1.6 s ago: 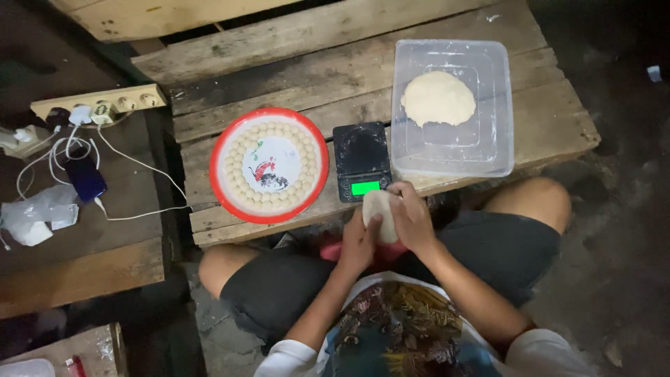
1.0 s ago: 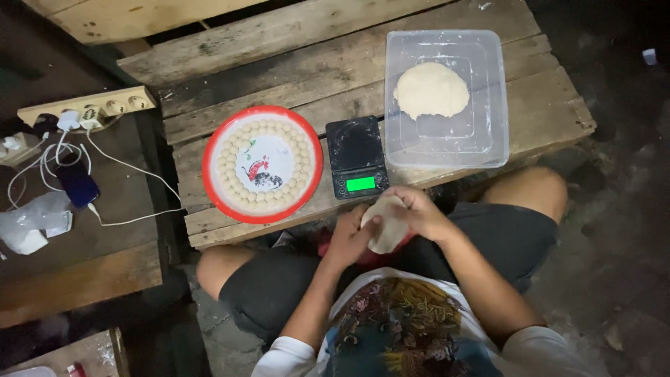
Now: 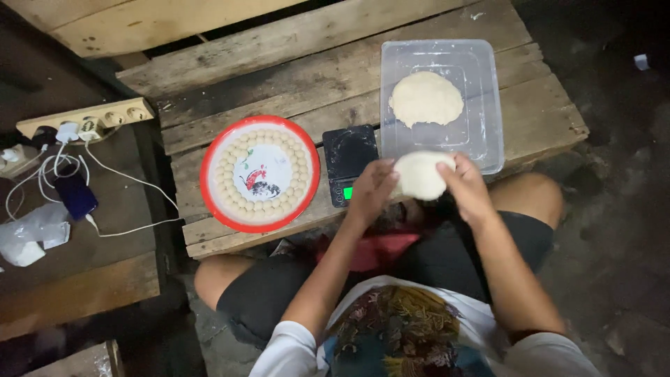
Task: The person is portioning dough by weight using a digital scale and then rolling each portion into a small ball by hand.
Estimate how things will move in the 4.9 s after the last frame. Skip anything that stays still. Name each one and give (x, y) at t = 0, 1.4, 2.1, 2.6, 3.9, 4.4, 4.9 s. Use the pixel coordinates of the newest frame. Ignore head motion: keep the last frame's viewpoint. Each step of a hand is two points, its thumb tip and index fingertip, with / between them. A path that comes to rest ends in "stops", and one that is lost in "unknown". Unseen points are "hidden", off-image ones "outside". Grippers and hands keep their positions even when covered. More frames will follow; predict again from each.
smaller flattened dough slab: (423, 174) (419, 155) (419, 152) (419, 157) stops
left hand: (396, 175)/(394, 164) (414, 217)/(420, 185) (417, 202)/(418, 182) (419, 207)/(422, 185) (415, 206)/(419, 184) (414, 214)/(417, 190) (417, 202)/(418, 189)
right hand: (438, 165)/(436, 164) (420, 137)/(422, 146) (424, 140)/(429, 144) (405, 151)/(411, 166) (399, 129)/(395, 120) (414, 124)/(406, 123) (417, 129)/(421, 123)

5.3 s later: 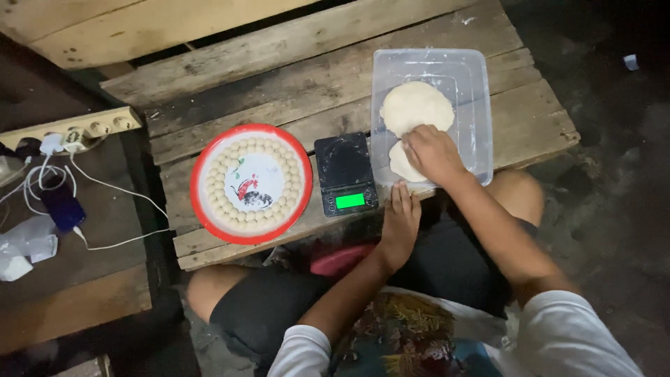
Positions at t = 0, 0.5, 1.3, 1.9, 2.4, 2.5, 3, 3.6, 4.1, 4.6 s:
left hand: (411, 213)/(414, 193) (412, 216)/(414, 193) (406, 225)/(413, 194) (407, 224)/(413, 196) (407, 220)/(413, 193) (408, 216)/(413, 192) (408, 215)/(414, 193) (405, 220)/(412, 189) (406, 221)/(413, 192) (436, 200)/(435, 157)
right hand: (402, 146)/(410, 140) (392, 183)/(393, 154) (388, 188)/(393, 154) (382, 172)/(398, 142) (403, 155)/(425, 132) (405, 163)/(426, 139) (445, 152)/(458, 136) (434, 155)/(440, 152) (450, 151)/(449, 151) (442, 158)/(443, 159)

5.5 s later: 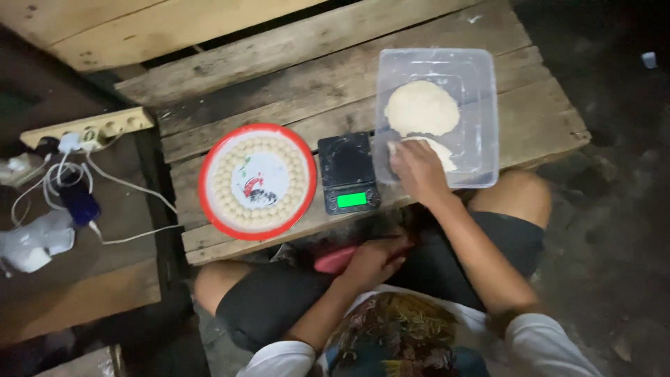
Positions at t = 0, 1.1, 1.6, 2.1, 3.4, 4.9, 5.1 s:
left hand: (405, 260)/(405, 240) (371, 242)/(369, 231) (370, 245)/(367, 233) (370, 244)/(365, 233) (372, 247)/(368, 232) (439, 188)/(445, 163) (437, 186)/(445, 162)
right hand: (390, 157)/(391, 141) (356, 158)/(358, 147) (444, 161)/(451, 155) (452, 166)/(454, 169) (343, 157)/(348, 161) (452, 170)/(449, 171) (453, 168)/(451, 169)

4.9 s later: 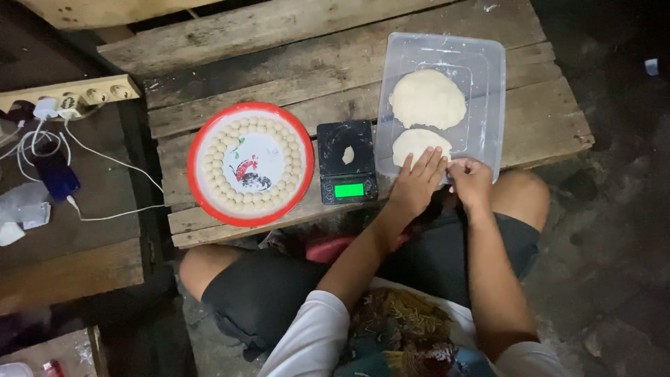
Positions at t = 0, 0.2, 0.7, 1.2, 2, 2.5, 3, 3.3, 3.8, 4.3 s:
left hand: (439, 183)/(447, 158) (436, 181)/(447, 157) (429, 167)/(430, 159) (369, 157)/(367, 148) (329, 158)/(330, 152) (342, 222)/(336, 226) (327, 214)/(324, 221) (322, 212)/(318, 219) (315, 209)/(313, 211) (317, 208)/(315, 212)
right hand: (453, 166)/(450, 166) (454, 164)/(452, 165) (455, 166)/(433, 166) (467, 169)/(440, 155) (451, 168)/(455, 159) (452, 159)/(450, 161) (456, 157)/(458, 159) (457, 159)/(456, 158) (425, 163)/(418, 156) (350, 149)/(360, 144)

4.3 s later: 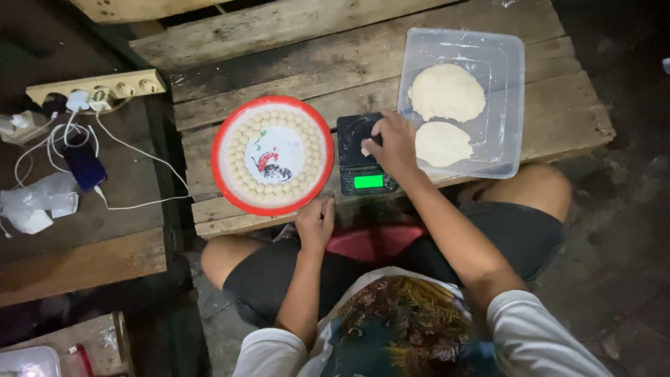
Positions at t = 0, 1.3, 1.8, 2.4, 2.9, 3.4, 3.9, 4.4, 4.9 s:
left hand: (333, 198)/(331, 203) (333, 204)/(337, 202) (331, 202)/(334, 199) (329, 202)/(331, 197) (331, 201)/(335, 196) (353, 199)/(363, 184) (342, 229)/(362, 179) (336, 234)/(351, 181) (367, 232)/(366, 205)
right hand: (367, 142)/(377, 137) (477, 147)/(475, 149) (378, 138)/(375, 142) (385, 119)/(383, 124) (361, 152)/(364, 150) (356, 212)/(370, 170) (372, 293)/(367, 197) (352, 263)/(388, 216) (372, 290)/(372, 233)

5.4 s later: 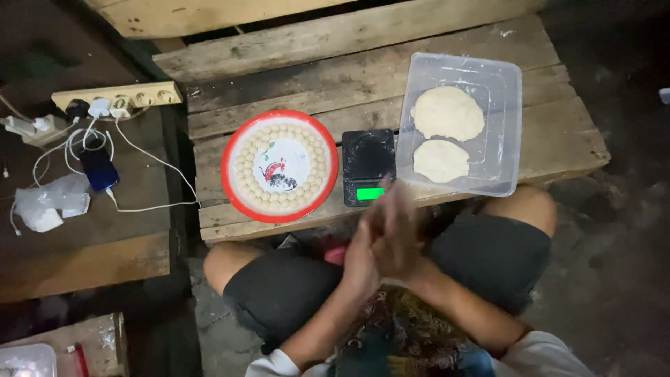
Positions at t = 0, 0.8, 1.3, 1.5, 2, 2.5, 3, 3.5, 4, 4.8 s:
small dough portion: hidden hidden (339, 217) (286, 184) (258, 190) hidden hidden hidden hidden hidden
left hand: (370, 225)/(387, 205) (382, 228)/(388, 209) (331, 206)/(337, 203) (275, 191)/(284, 186) (260, 192)/(255, 184) (391, 252)/(393, 245) (453, 206)/(452, 169) (444, 208)/(451, 170) (456, 191)/(464, 161) (449, 205)/(453, 172)
right hand: (372, 246)/(384, 193) (368, 253)/(383, 196) (406, 222)/(425, 179) (422, 213)/(445, 181) (421, 206)/(439, 180) (481, 168)/(492, 156) (457, 172)/(469, 169) (468, 173)/(473, 167) (464, 174)/(471, 168) (473, 178)/(476, 163)

